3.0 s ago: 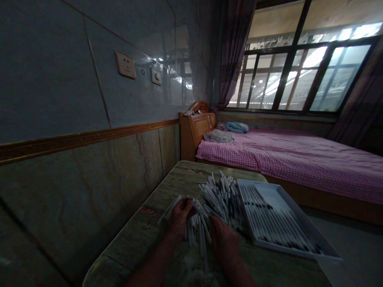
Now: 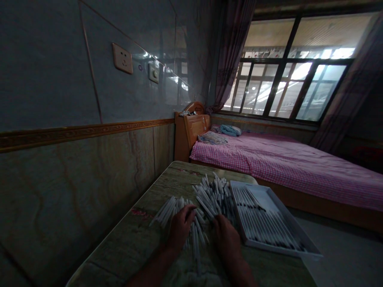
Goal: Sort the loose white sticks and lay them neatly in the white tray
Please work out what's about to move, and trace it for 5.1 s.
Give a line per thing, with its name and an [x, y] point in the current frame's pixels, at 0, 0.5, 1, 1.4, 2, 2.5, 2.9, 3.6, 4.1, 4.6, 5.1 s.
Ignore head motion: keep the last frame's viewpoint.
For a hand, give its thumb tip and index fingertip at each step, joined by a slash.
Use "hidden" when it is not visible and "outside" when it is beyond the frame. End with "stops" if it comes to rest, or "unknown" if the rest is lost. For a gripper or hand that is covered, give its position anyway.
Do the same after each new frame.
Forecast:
left hand: [195, 211]/[197, 208] [192, 205]/[194, 210] [193, 206]/[192, 205] [194, 207]/[194, 211] [195, 209]/[196, 209] [196, 210]/[196, 206] [200, 217]/[200, 207] [196, 214]/[198, 211] [198, 224]/[202, 218] [197, 227]/[201, 229] [200, 225]/[203, 226]
right hand: [216, 220]/[214, 223] [217, 225]/[212, 218] [216, 224]/[214, 224] [228, 219]/[224, 216] [226, 221]/[224, 221] [218, 219]/[213, 217] [218, 215]/[215, 217] [219, 216]/[216, 213] [217, 216]/[213, 214] stops

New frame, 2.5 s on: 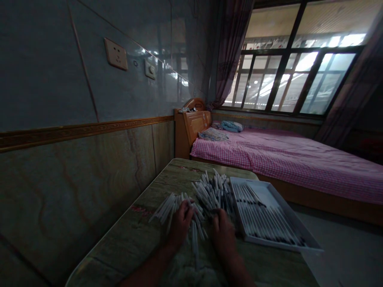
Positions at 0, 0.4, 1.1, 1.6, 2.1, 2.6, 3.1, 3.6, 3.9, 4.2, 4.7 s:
white hollow stick: [191, 206] [194, 207] hidden hidden hidden hidden [183, 201] [187, 200] [189, 200] stops
left hand: [194, 207]/[195, 203] [198, 214]/[198, 204] [194, 211]/[197, 207] [197, 220]/[201, 214] [196, 223]/[200, 226] [199, 221]/[202, 222] [184, 196]/[182, 197] [183, 197]/[183, 196] [185, 200]/[187, 198] stops

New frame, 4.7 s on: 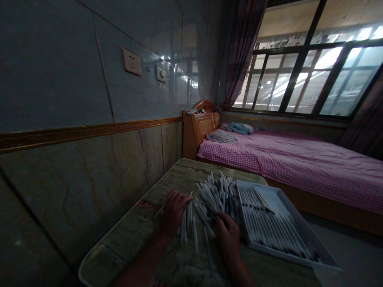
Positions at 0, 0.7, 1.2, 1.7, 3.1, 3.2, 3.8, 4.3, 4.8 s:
white hollow stick: [194, 199] [195, 200] [198, 204] [202, 209] [197, 204] [198, 205] [199, 206] [199, 206] [201, 209]
left hand: [189, 202]/[193, 200] [189, 204]/[194, 202] [201, 218]/[207, 219] [203, 210]/[204, 209] [194, 203]/[193, 202] [195, 203]/[194, 203] [197, 205]/[195, 205] stops
right hand: [218, 218]/[215, 215] [217, 220]/[213, 217] [206, 223]/[205, 210] [214, 218]/[210, 212] [221, 222]/[214, 218] [220, 222]/[214, 218] [219, 222]/[215, 221] [217, 218]/[215, 214] [212, 216]/[212, 213]

